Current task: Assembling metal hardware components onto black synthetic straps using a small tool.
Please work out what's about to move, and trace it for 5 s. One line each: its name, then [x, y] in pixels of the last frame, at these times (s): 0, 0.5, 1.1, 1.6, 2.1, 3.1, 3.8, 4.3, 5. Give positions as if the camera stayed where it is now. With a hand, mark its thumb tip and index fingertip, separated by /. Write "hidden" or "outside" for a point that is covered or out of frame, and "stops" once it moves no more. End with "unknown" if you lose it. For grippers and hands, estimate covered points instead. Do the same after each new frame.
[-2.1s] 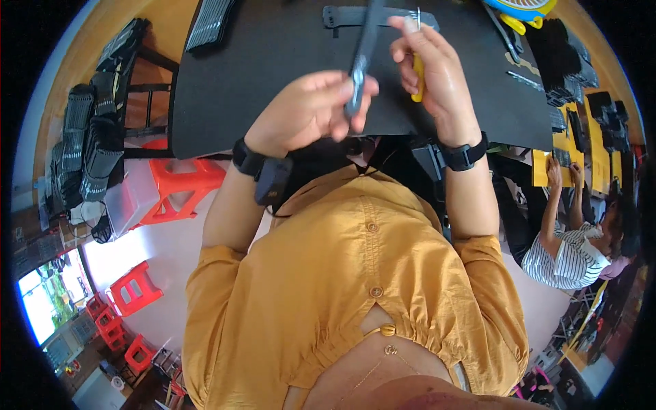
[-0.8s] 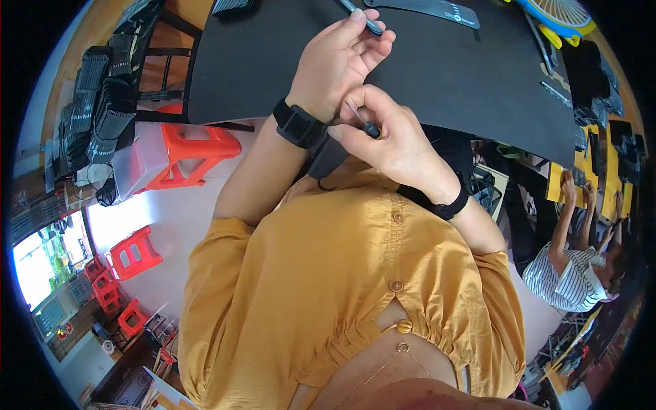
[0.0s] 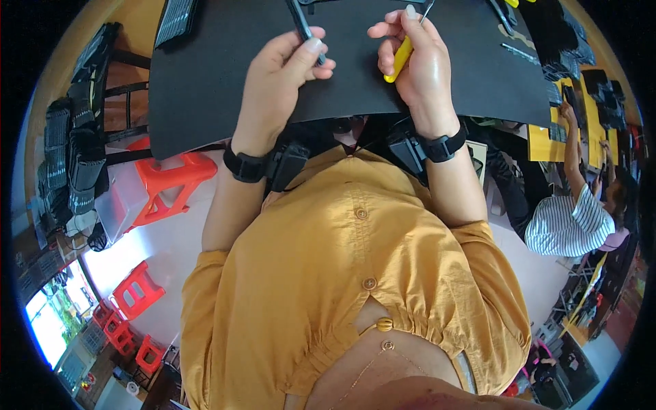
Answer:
yellow-handled awl tool: [406, 47] [333, 76] [329, 71] [329, 67] [393, 46] hidden [384, 33] outside [449, 21]
layered black straps with white logo: [297, 12] [285, 8] [274, 18] [286, 28] [232, 15] [359, 19] [309, 9] [397, 38] [427, 30]
left hand: [310, 42]/[318, 33] [293, 45]/[321, 41] [285, 45]/[309, 41] [286, 42]/[314, 41] [272, 44]/[282, 50] [406, 97]/[367, 91] [318, 42]/[330, 67] [414, 133]/[383, 109] [424, 129]/[381, 116]
right hand: [415, 9]/[393, 17] [344, 83]/[344, 97] [338, 77]/[342, 84] [334, 76]/[322, 43] [381, 6]/[359, 16] outside [390, 6]/outside outside outside

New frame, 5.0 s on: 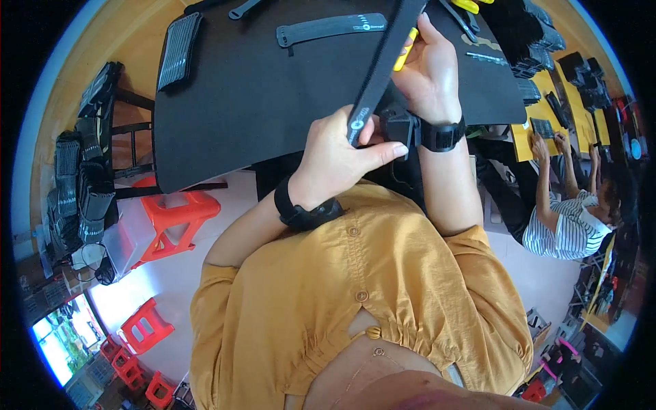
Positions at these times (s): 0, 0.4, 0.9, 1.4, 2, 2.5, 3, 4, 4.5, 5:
yellow-handled awl tool: [408, 43] [398, 40] [389, 45] [349, 61] [320, 103] [318, 102] [311, 74] [311, 51] [336, 94] [339, 77]
layered black straps with white logo: [387, 56] [365, 55] [299, 45] [339, 54] [272, 46] [266, 48] [258, 34] [270, 28] [271, 39] [268, 37]
left hand: [398, 146]/[358, 140] [385, 145]/[350, 140] [292, 77]/[318, 105] [310, 93]/[340, 116] [282, 80]/[309, 75] [281, 81]/[304, 77] [277, 53]/[300, 54] [301, 47]/[305, 63] [293, 58]/[299, 74] [295, 67]/[300, 83]
right hand: [429, 8]/[413, 4] [433, 1]/outside [406, 24]/[384, 11] [336, 60]/[326, 73] [329, 108]/[327, 107] [329, 110]/[324, 102] [319, 87]/[299, 54] [313, 56]/[303, 43] [315, 55]/[299, 46] [308, 46]/[297, 46]

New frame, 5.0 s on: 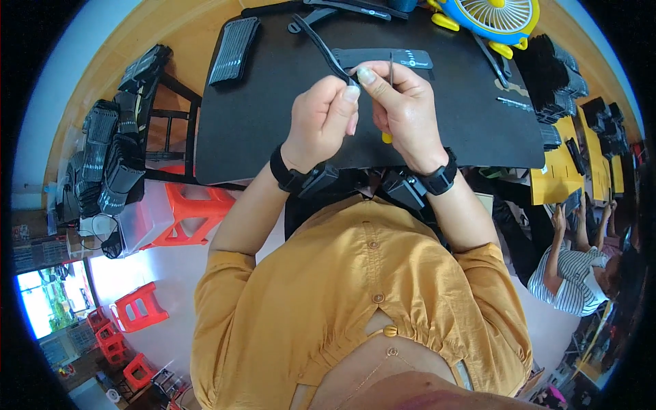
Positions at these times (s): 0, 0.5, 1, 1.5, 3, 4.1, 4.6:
yellow-handled awl tool: [388, 108] [387, 116] [387, 115] [386, 114] [417, 119] [463, 89] [462, 87]
layered black straps with white logo: [330, 58] [366, 54] [348, 38] [371, 43] [287, 88] stops
single black strap with white logo: hidden hidden hidden [356, 54] [417, 79] [385, 72] [382, 72]
left hand: [351, 92]/[352, 106] [365, 109]/[360, 129] [353, 79]/[364, 70] [356, 80]/[361, 83] [365, 112]/[366, 124] [338, 71]/[332, 78] [337, 72]/[330, 79]
right hand: [366, 75]/[356, 72] [388, 54]/[381, 57] [358, 75]/[350, 60] [363, 60]/[351, 61] [421, 69]/[391, 69] [434, 77]/[440, 83] [433, 74]/[438, 82]

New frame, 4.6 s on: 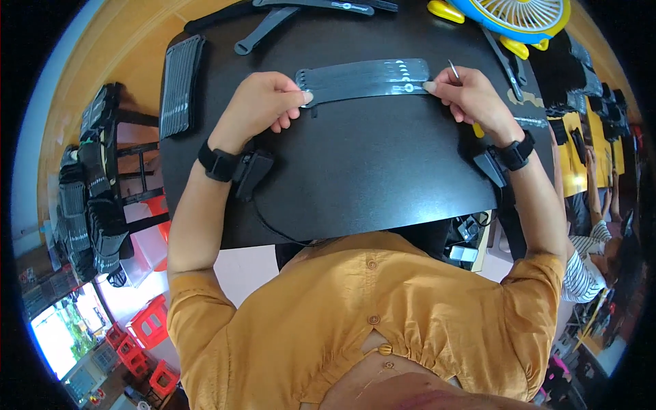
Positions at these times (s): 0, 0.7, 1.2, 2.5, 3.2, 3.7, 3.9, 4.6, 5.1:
yellow-handled awl tool: [467, 102] [464, 102] [485, 103] hidden [317, 183] [324, 179] [325, 191] hidden hidden
layered black straps with white logo: [247, 134] [247, 134] [247, 134] [260, 122] [250, 125] [247, 134] [253, 137] [253, 163] [255, 172]
left hand: [308, 95]/[300, 103] [309, 97]/[298, 102] [253, 105]/[240, 108] [285, 157]/[318, 144] [271, 151]/[304, 131] [281, 157]/[305, 138] [288, 155]/[311, 141] [301, 173]/[298, 182] [278, 175]/[284, 189]
right hand: [431, 85]/[437, 93] [426, 83]/[437, 91] [460, 75]/[455, 81] [341, 158]/[338, 164] [330, 200]/[328, 193] [335, 189]/[332, 181] [336, 192]/[315, 171] [317, 191]/[295, 174] [305, 193]/[284, 181]

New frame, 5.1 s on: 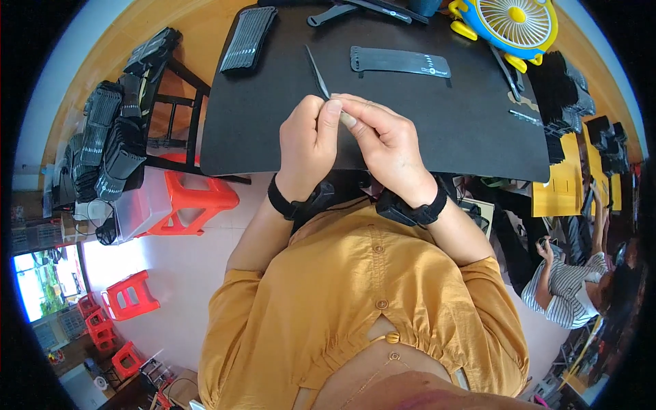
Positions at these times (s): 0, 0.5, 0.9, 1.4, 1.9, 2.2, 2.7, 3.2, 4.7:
yellow-handled awl tool: hidden [363, 145] hidden hidden hidden hidden [397, 127] [525, 108] [477, 99]
layered black straps with white logo: [322, 82] [306, 93] [303, 91] [322, 88] [327, 53] [321, 45] [355, 73] [321, 79] hidden
single black strap with white logo: hidden hidden hidden hidden hidden hidden [374, 86] [507, 73] [403, 77]
left hand: [330, 103]/[328, 123] [321, 109]/[321, 124] [307, 107]/[317, 126] [330, 111]/[328, 131] [330, 102]/[333, 122] [339, 108]/[340, 125] [359, 93]/[366, 97] [287, 109]/[291, 117] [356, 74]/[345, 82]
right hand: [352, 117]/[338, 101] [341, 115]/[326, 105] [336, 113]/[323, 104] [342, 104]/[341, 102] [339, 87]/[340, 86] [345, 102]/[337, 89] [388, 65]/[373, 70] [550, 91]/[540, 85] [451, 85]/[453, 92]

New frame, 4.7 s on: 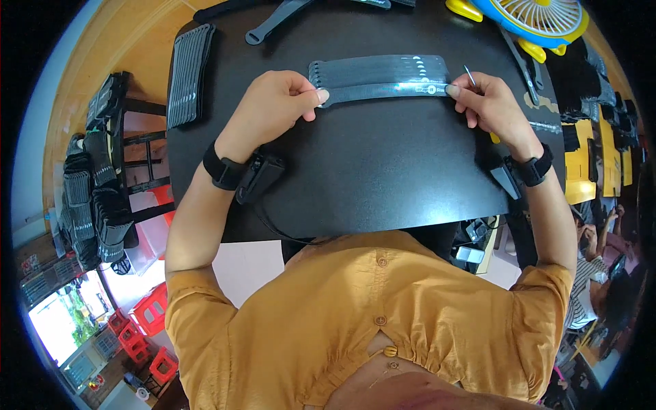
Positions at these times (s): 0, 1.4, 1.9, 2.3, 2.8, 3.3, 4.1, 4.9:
yellow-handled awl tool: [485, 109] [508, 143] [359, 181] [378, 177] [384, 194] [332, 192] [343, 195] [316, 194]
layered black straps with white logo: hidden [261, 127] [321, 142] [349, 144] [283, 102] [281, 99] [277, 112] [284, 141]
left hand: [323, 95]/[312, 104] [264, 131]/[246, 125] [315, 183]/[301, 173] [336, 213]/[363, 198] [287, 164]/[325, 150] [277, 151]/[317, 136] [295, 162]/[320, 152] [300, 180]/[309, 188]
right hand: [451, 90]/[453, 96] [489, 111]/[478, 116] [326, 173]/[324, 166] [349, 140]/[332, 152] [367, 164]/[349, 165] [351, 208]/[343, 196] [348, 203]/[332, 176] [327, 203]/[307, 177]

